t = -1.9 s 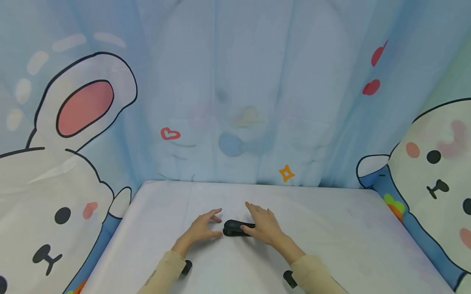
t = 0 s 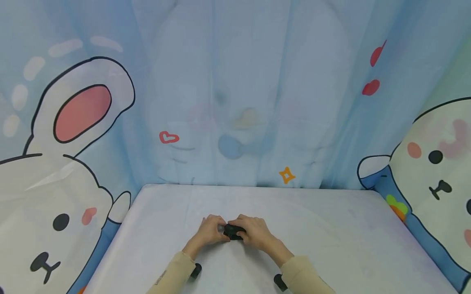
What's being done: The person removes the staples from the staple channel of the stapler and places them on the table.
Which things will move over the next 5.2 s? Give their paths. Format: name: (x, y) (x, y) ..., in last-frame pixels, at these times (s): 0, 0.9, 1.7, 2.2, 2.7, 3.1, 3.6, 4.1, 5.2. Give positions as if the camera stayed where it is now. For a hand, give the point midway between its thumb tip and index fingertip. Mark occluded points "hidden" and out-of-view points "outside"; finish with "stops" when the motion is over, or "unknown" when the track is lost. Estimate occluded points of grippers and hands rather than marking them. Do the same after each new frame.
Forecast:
black stapler: (235, 232) (247, 230) (255, 230) stops
right hand: (247, 225) (265, 213) (290, 216) (299, 218) (281, 213) (269, 224) (267, 228) (263, 227) (262, 226)

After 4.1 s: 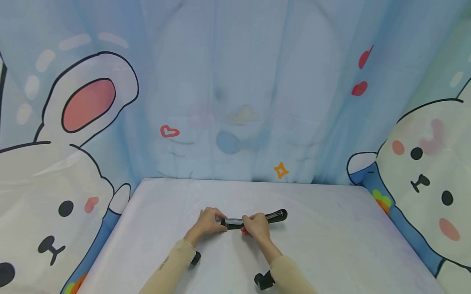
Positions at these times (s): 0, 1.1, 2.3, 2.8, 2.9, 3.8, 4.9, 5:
short silver staple strip: hidden (242, 221) (238, 241) stops
right hand: (258, 218) (257, 217) (255, 238) (257, 233) (258, 230) (256, 215) (251, 214) (252, 214)

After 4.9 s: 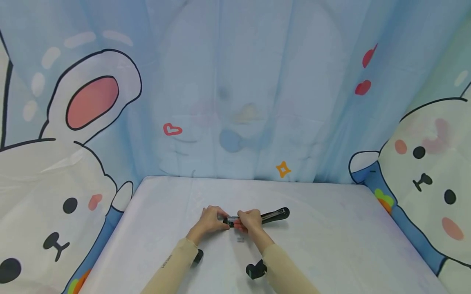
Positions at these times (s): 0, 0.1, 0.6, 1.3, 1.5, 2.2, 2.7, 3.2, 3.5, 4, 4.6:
right hand: (254, 213) (254, 212) (262, 214) (262, 216) (263, 217) (266, 215) (260, 216) (255, 216) (254, 216) (252, 215) (261, 224)

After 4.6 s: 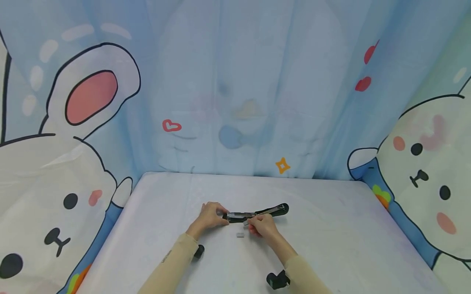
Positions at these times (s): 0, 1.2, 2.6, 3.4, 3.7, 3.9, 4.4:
short silver staple strip: (247, 223) hidden hidden (253, 230) stops
longer silver staple strip: (236, 215) (236, 215) (232, 215) (248, 218) (262, 228) (269, 230) (273, 233)
right hand: (260, 220) (260, 212) (246, 211) (264, 216) (277, 222) (284, 225) (289, 230)

